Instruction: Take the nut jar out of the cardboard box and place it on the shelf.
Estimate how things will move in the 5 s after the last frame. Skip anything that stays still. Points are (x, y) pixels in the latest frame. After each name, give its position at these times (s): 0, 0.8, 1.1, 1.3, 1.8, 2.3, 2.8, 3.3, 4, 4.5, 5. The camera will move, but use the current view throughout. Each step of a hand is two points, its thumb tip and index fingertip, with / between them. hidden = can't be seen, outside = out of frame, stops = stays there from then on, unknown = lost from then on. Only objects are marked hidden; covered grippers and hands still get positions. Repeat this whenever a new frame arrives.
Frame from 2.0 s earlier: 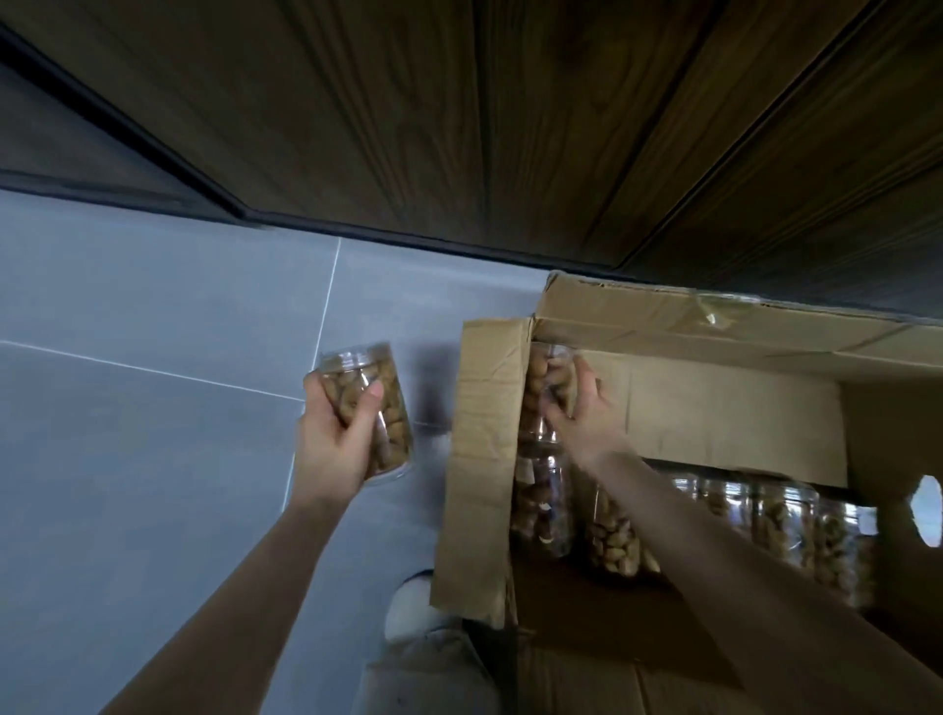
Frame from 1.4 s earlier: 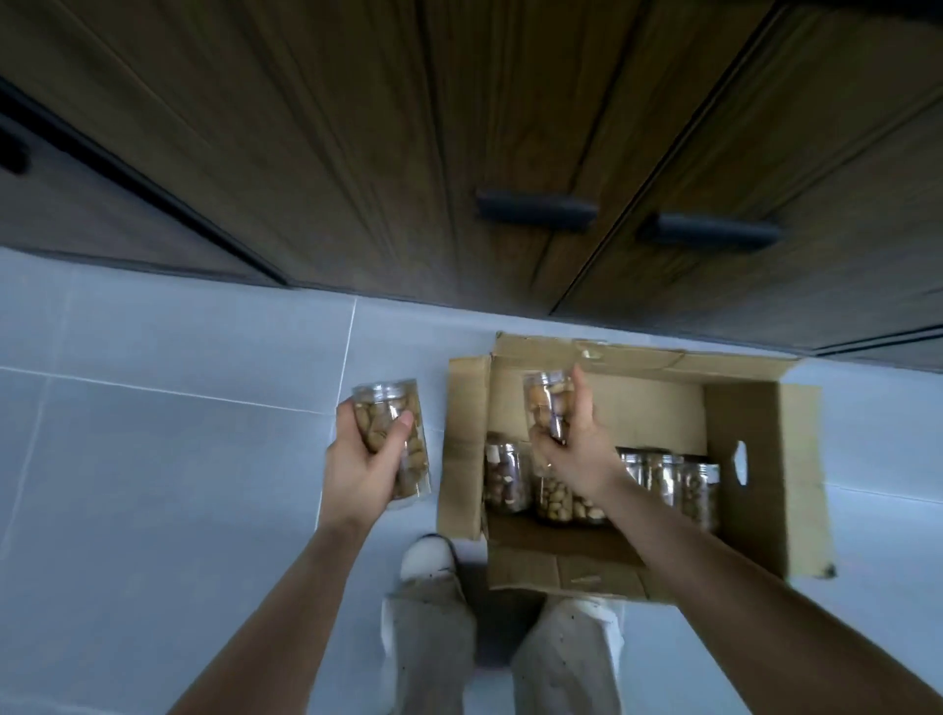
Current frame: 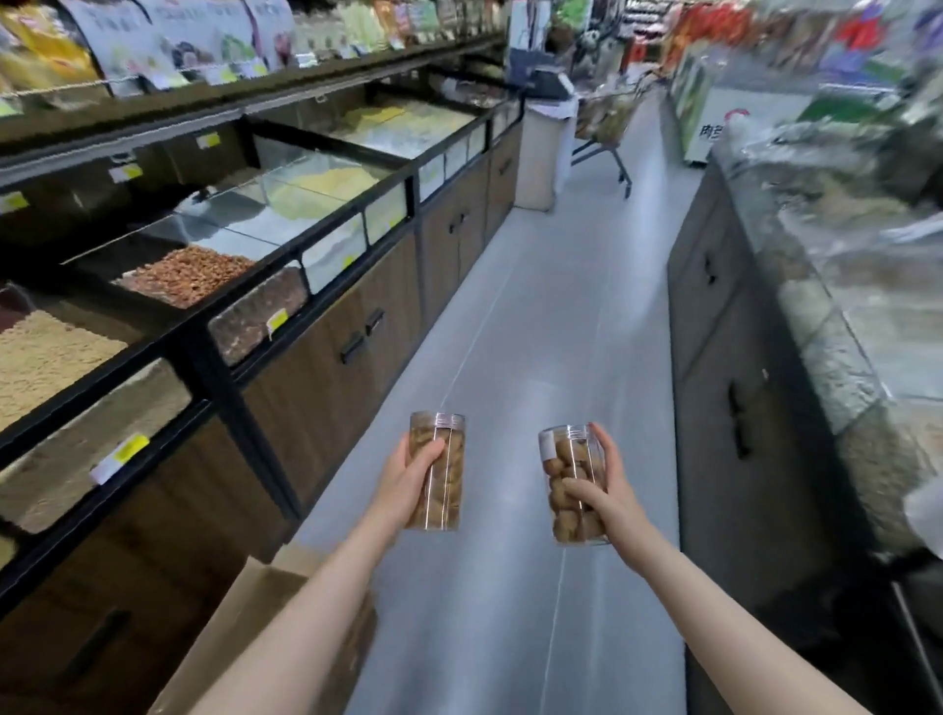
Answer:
clear jar of brown almonds: (436, 472) (666, 326) (706, 303) (752, 302) (910, 280) outside outside outside outside outside outside
clear jar of pecans: (576, 484) (771, 348) (796, 324) (840, 323) outside outside outside outside stops
left hand: (441, 441)/(446, 440) (693, 295)/(688, 303) (733, 279)/(731, 279) (779, 276)/(777, 279) outside outside outside outside outside outside outside
right hand: (562, 484)/(581, 421) (762, 330)/(802, 314) (789, 307)/(842, 295) (830, 304)/(889, 299) outside outside outside outside outside outside outside

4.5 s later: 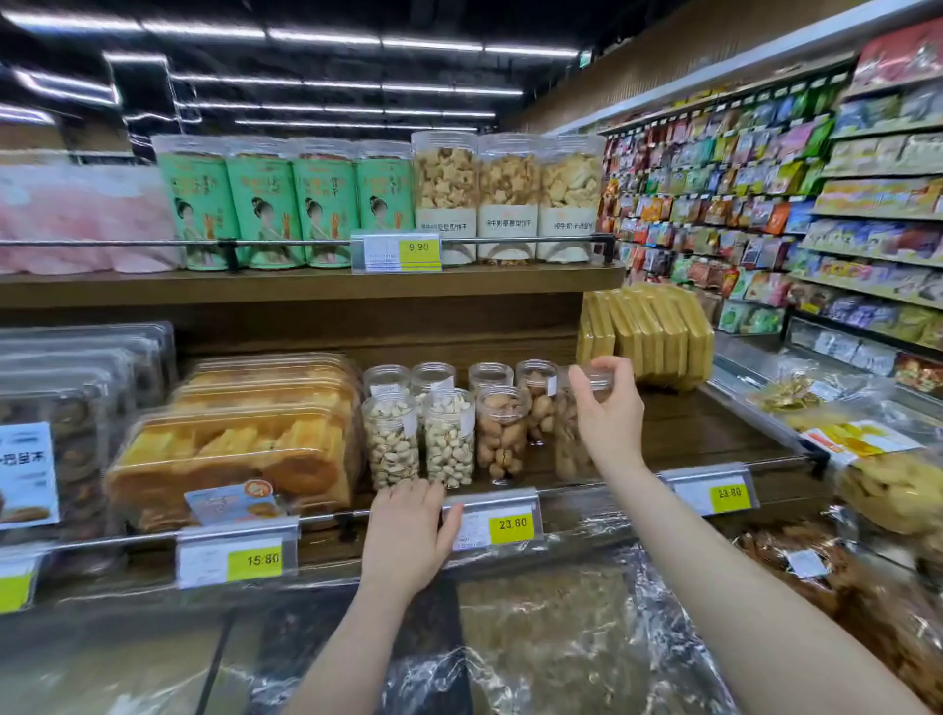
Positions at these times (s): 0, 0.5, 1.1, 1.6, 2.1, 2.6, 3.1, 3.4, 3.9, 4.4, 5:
clear jar of brown almonds: (584, 425) (553, 429) (550, 436) (550, 436) hidden hidden hidden hidden hidden hidden hidden
left hand: (455, 504)/(434, 512) (453, 506)/(434, 514) (545, 589)/(553, 566) unknown
right hand: (572, 367)/(586, 362) (536, 394)/(560, 375) (696, 523)/(690, 513) unknown

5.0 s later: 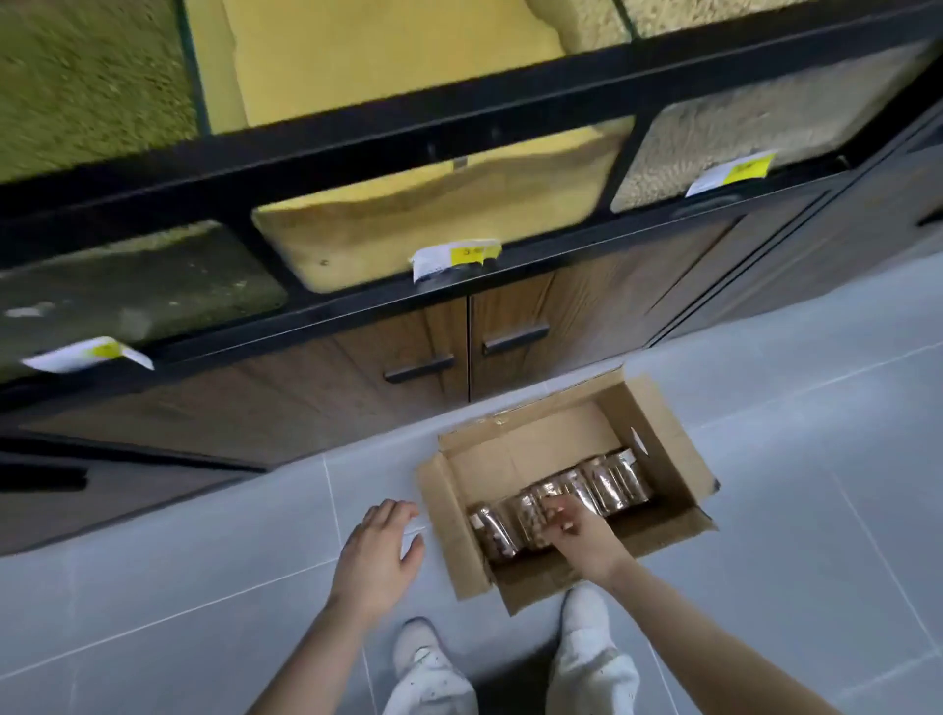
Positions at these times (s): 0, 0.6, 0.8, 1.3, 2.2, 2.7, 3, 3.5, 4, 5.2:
clear jar of dark round nuts: (495, 532) (485, 520) (484, 522) (459, 495) (434, 528) (432, 563) (455, 668) outside hidden outside
clear labelled jar of almonds: (529, 520) (529, 520) (529, 520) (529, 520) (519, 510) (557, 520) (655, 705) outside hidden hidden
left hand: (418, 533)/(415, 517) (465, 520)/(457, 489) (466, 518)/(457, 487) (469, 473)/(460, 469) (442, 506)/(435, 509) (455, 512)/(436, 517) (473, 596)/(473, 595) outside/(791, 689) unknown
right hand: (551, 533)/(547, 516) (487, 536)/(498, 508) (483, 537)/(497, 501) (459, 528)/(473, 476) (509, 522)/(517, 487) (555, 549)/(554, 488) (627, 714)/(664, 603) outside unknown

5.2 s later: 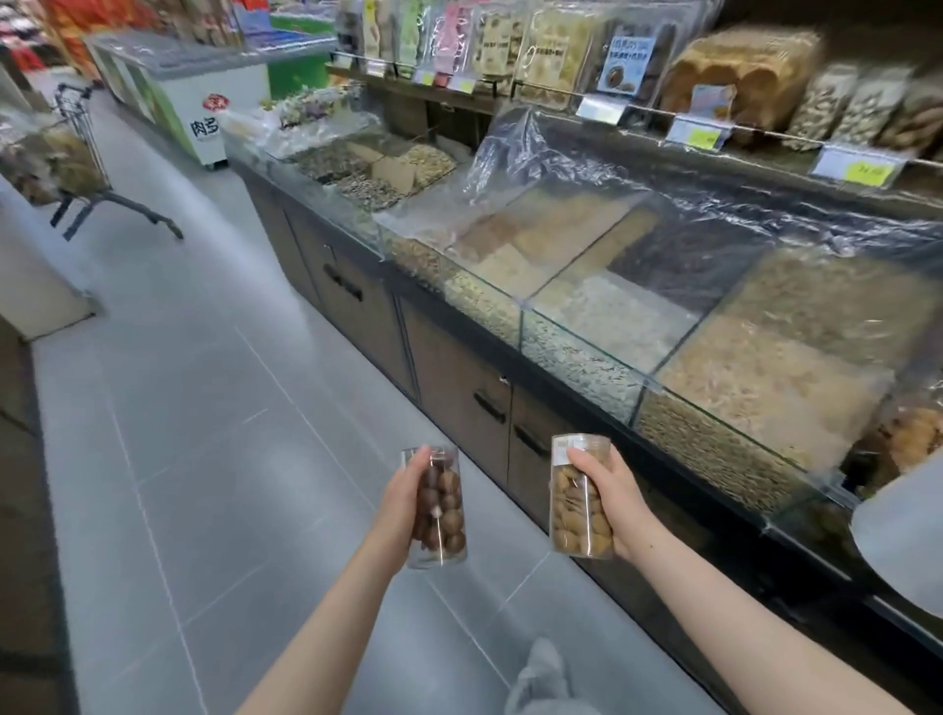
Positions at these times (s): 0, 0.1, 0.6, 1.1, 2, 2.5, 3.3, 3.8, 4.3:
clear jar of dark round nuts: (436, 506) (458, 463) (577, 288) (663, 207) (879, 90) (879, 86) (934, 103) outside outside
clear labelled jar of almonds: (582, 495) (591, 458) (664, 304) (768, 227) outside outside outside stops
left hand: (430, 445)/(449, 470) (455, 406)/(473, 435) (581, 239)/(594, 270) (688, 168)/(682, 202) (914, 58)/(904, 60) (902, 55)/(905, 54) (929, 35)/outside outside outside
right hand: (563, 450)/(568, 445) (577, 414)/(583, 410) (659, 270)/(668, 266) (783, 197)/(795, 199) outside outside outside outside outside

